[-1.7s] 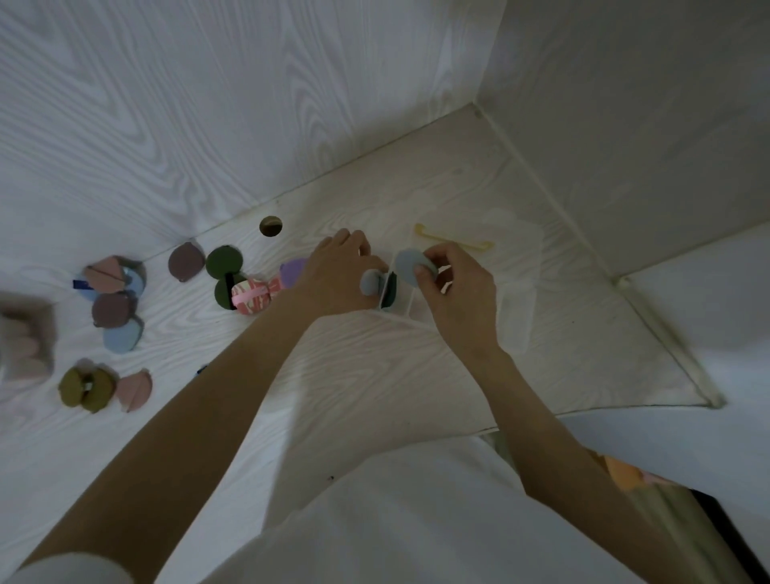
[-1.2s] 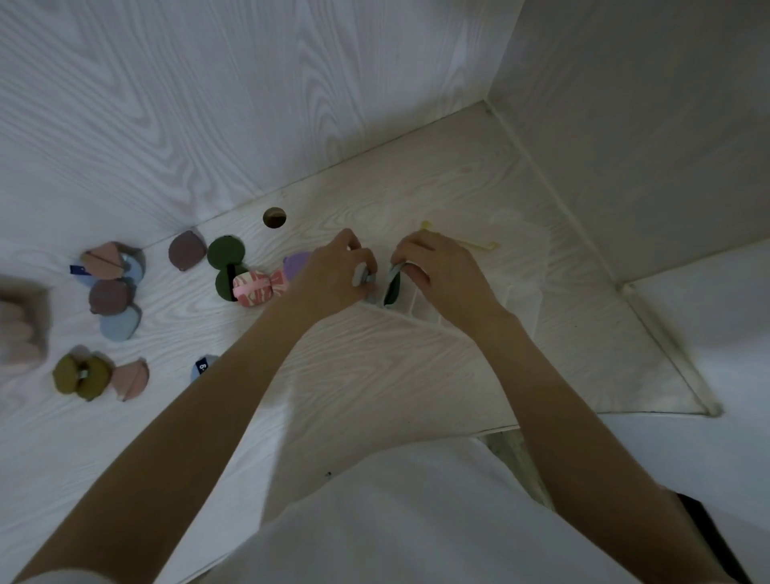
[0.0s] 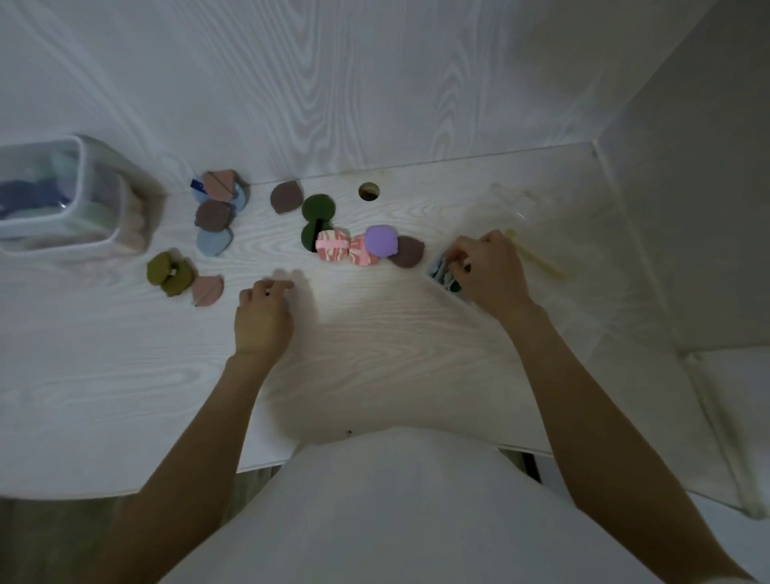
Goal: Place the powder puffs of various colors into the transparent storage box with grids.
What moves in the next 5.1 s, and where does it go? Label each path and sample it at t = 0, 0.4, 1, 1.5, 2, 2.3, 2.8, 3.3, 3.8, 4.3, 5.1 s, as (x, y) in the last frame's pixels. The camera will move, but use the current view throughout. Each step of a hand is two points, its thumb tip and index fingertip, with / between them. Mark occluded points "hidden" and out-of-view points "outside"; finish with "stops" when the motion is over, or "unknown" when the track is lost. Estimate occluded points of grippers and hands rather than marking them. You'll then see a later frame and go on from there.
blue puff with navy ribbon: (286, 301) (359, 273) (456, 251) (457, 258) (459, 260) (451, 257) (452, 260) (443, 260) (439, 266) hidden hidden
dark green round puff: (319, 208) (319, 208) (319, 208) (319, 208) (319, 208) (319, 208) (319, 208) (319, 208) (319, 208) (319, 208) (433, 251)
dark green puff with black ribbon: (313, 236) (313, 236) (313, 236) (313, 236) (313, 236) (313, 236) (313, 236) (313, 236) (313, 236) (312, 235) (320, 253)
left hand: (275, 308)/(281, 286) (364, 272)/(357, 264) (444, 262)/(437, 253) (439, 263)/(438, 254) (443, 267)/(445, 259) (446, 265)/(440, 261) (441, 256)/(433, 263) (432, 257)/(433, 256) (434, 258)/(434, 256) (306, 251)/(305, 236) (311, 259)/(305, 249)
right hand: (458, 262)/(453, 260) (446, 263)/(456, 252) (459, 235)/(455, 244) (464, 253)/(454, 243) (463, 264)/(456, 255) (466, 257)/(463, 258) (461, 254)/(458, 256) (451, 254)/(450, 248) (441, 258)/(448, 268) (370, 218)/(363, 216) (441, 262)/(445, 239)

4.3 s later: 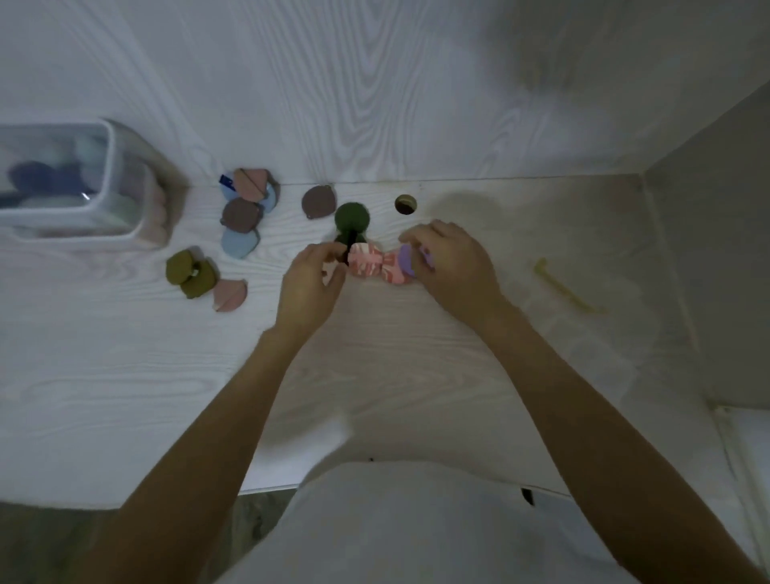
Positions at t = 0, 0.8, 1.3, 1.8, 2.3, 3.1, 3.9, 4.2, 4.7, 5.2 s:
dark green round puff: (351, 218) (482, 285) (577, 321) (557, 310) (546, 302) (508, 304) (501, 308) stops
dark green puff with black ribbon: (344, 246) (360, 273) (506, 296) (501, 301) (500, 312) (492, 313) (494, 305) stops
olive green puff: (179, 267) (179, 267) (179, 267) (179, 267) (179, 267) (179, 267) (179, 267) (179, 267) (219, 266) (216, 271)
olive green puff: (200, 278) (200, 278) (200, 278) (200, 278) (200, 278) (200, 278) (200, 278) (200, 278) (200, 278) (241, 284)
brown teardrop puff: (241, 216) (241, 216) (241, 216) (241, 216) (241, 216) (241, 216) (241, 216) (241, 216) (246, 211) (274, 225)
left hand: (340, 265)/(340, 249) (353, 280)/(347, 269) (511, 297)/(509, 277) (508, 310)/(508, 287) (492, 313)/(497, 292) (490, 301)/(490, 293) (403, 294)/(408, 279) (259, 290)/(259, 272) (227, 277)/(218, 258) (212, 273)/(212, 262)
right hand: (418, 242)/(409, 238) (490, 297)/(496, 273) (578, 327)/(601, 307) (557, 314)/(573, 295) (543, 312)/(555, 285) (503, 304)/(518, 300) (512, 294)/(515, 292) (369, 258)/(368, 250) (243, 261)/(235, 250) (254, 280)/(251, 249)

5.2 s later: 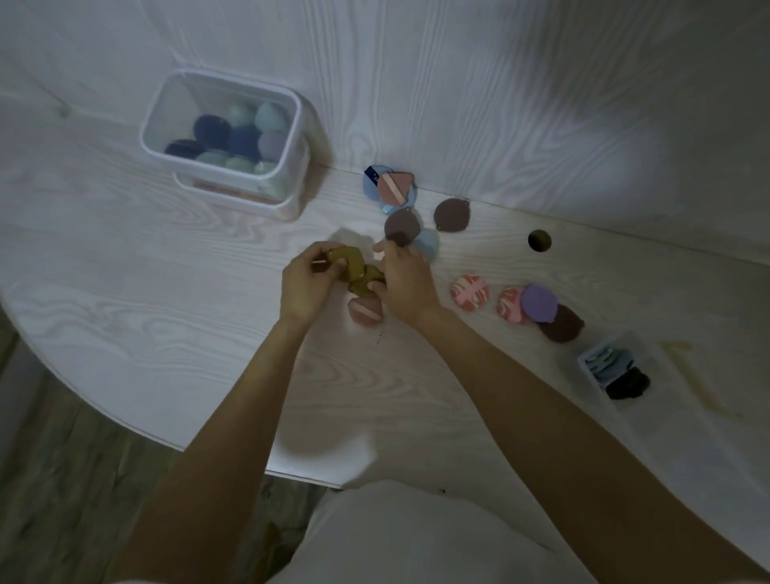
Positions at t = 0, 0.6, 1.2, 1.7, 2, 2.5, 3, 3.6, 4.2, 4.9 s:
olive green puff: (345, 263) (673, 419) (644, 403) (634, 402) stops
olive green puff: (367, 282) (739, 481) (764, 468) (694, 429) (663, 420) (644, 411) stops
light blue teardrop puff: (423, 244) (423, 244) (423, 244) (423, 244) (423, 244) (423, 244) (423, 244) (427, 259) (480, 305) (527, 330)
light blue puff with pale ribbon: (403, 201) (403, 201) (403, 201) (403, 201) (403, 201) (403, 201) (403, 201) (403, 201) (403, 201) (471, 261)
dusty pink triangular puff: (396, 188) (396, 188) (396, 188) (396, 188) (396, 188) (396, 188) (396, 188) (396, 188) (396, 188) (523, 287)
dusty pink triangular puff: (366, 311) (366, 311) (366, 311) (366, 311) (366, 311) (366, 311) (368, 306) (371, 300) (406, 315) (406, 315)
left hand: (340, 263)/(343, 252) (661, 410)/(679, 390) (652, 404)/(648, 396) (645, 399)/(641, 391) (649, 401)/(650, 375) (631, 394)/(645, 381) (414, 307)/(413, 283) (380, 305)/(370, 292) (395, 239)/(384, 215) (479, 277)/(469, 223)
right hand: (372, 278)/(377, 247) (719, 471)/(757, 459) (727, 456)/(755, 446) (692, 408)/(690, 411) (649, 414)/(655, 408) (632, 410)/(649, 414) (497, 328)/(489, 299) (440, 251)/(441, 240) (482, 303)/(486, 303) (520, 319)/(528, 297)

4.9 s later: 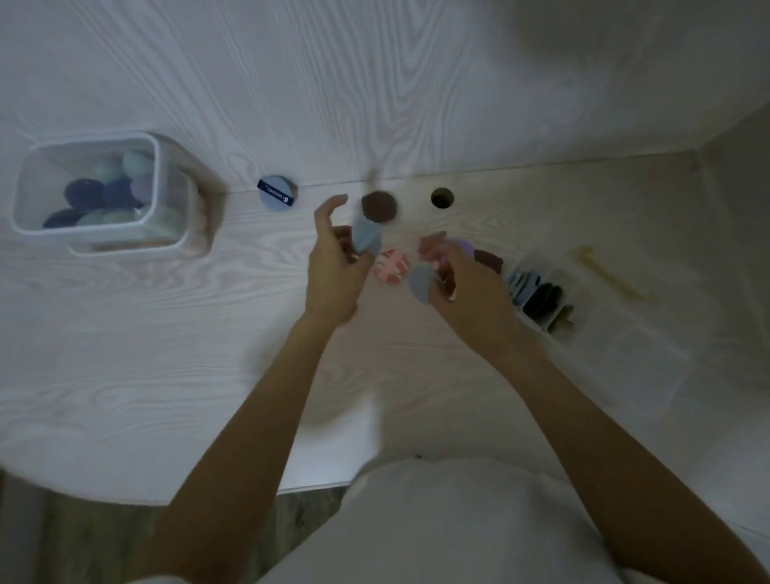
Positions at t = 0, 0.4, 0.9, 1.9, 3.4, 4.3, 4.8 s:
light blue teardrop puff: (423, 283) (647, 369) (654, 356) (592, 341) (597, 354) stops
light blue puff with pale ribbon: (366, 237) (594, 325) (592, 338) (591, 349) stops
blue puff with navy ribbon: (277, 193) (277, 193) (277, 193) (277, 193) (635, 346) (591, 346) (592, 355)
dusty pink triangular puff: (433, 246) (501, 270) stops
left hand: (378, 250)/(349, 203) (582, 335)/(592, 304) (592, 343)/(597, 314) (525, 304)/(528, 286) (550, 331)/(549, 316) (534, 295)/(540, 272) (493, 299)/(508, 273)
right hand: (426, 276)/(429, 253) (669, 376)/(678, 355) (675, 366)/(692, 344) (621, 324)/(615, 304) (653, 346)/(645, 334) (602, 331)/(592, 325) (618, 346)/(606, 337)

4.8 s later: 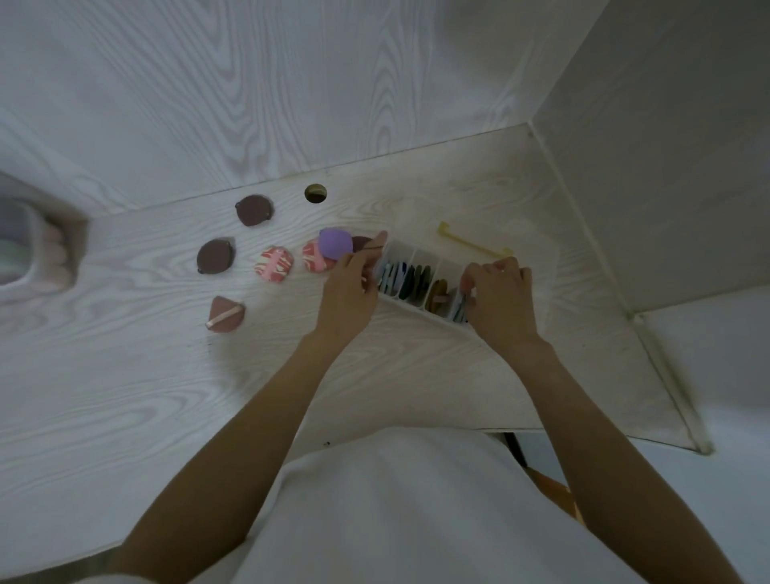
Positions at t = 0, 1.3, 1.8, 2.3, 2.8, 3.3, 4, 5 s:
dusty pink triangular puff: (377, 242) (377, 242) (377, 242) (377, 242) (377, 242) (377, 242) (377, 242) (364, 259)
dusty pink triangular puff: (225, 314) (225, 314) (225, 314) (225, 314) (225, 314) (225, 314) hidden (277, 304)
pink patterned puff: (274, 264) (278, 262) (416, 288) (507, 315) (493, 323) (484, 316) (482, 304) (482, 304)
pink patterned puff: (315, 255) (316, 269) (524, 313) (562, 322) (529, 311) (492, 317) (487, 306) (487, 306)
left hand: (368, 275)/(377, 249) (273, 264)/(271, 240) (403, 280)/(411, 269) (487, 304)/(505, 312) (483, 316)/(478, 318) (485, 309)/(475, 306) (244, 310)/(238, 291) (280, 302)/(271, 297)
right hand: (480, 296)/(469, 291) (301, 275)/(312, 270) (527, 323)/(542, 319) (568, 327)/(585, 322) (536, 298)/(539, 308) (492, 309)/(493, 318) (403, 295)/(396, 288) (353, 255)/(357, 259)

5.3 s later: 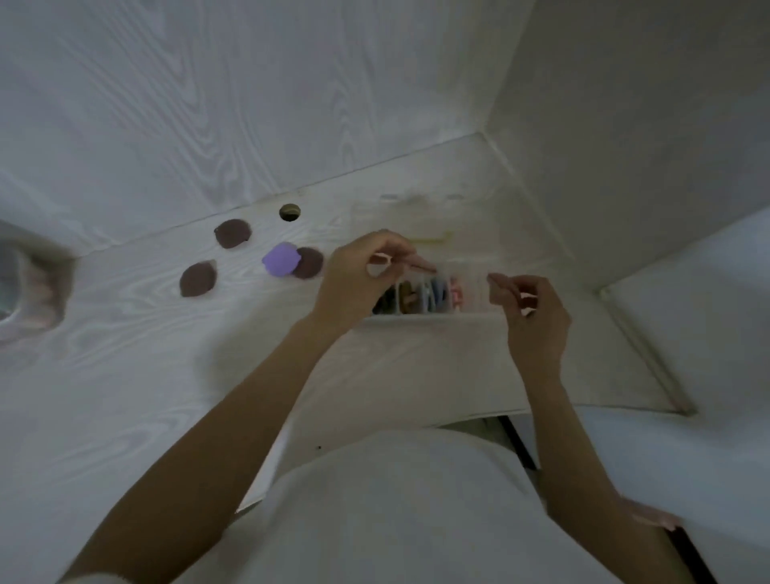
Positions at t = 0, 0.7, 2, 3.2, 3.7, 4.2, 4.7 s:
dusty pink triangular puff: (502, 288) (516, 292) (470, 289) (466, 301) (458, 298) (458, 302) (459, 305)
dusty pink triangular puff: (413, 261) (468, 288) (460, 295) (459, 300) (452, 297) (453, 300) (454, 305)
left hand: (398, 262)/(406, 253) (466, 279)/(470, 284) (458, 287)/(456, 283) (465, 302)/(459, 286) (456, 295)/(450, 285) (339, 252)/(348, 241) (242, 231)/(230, 203)
right hand: (498, 284)/(504, 284) (519, 293)/(521, 290) (476, 277)/(486, 289) (477, 302)/(466, 304) (474, 292)/(471, 295) (418, 256)/(407, 253) (304, 245)/(294, 225)

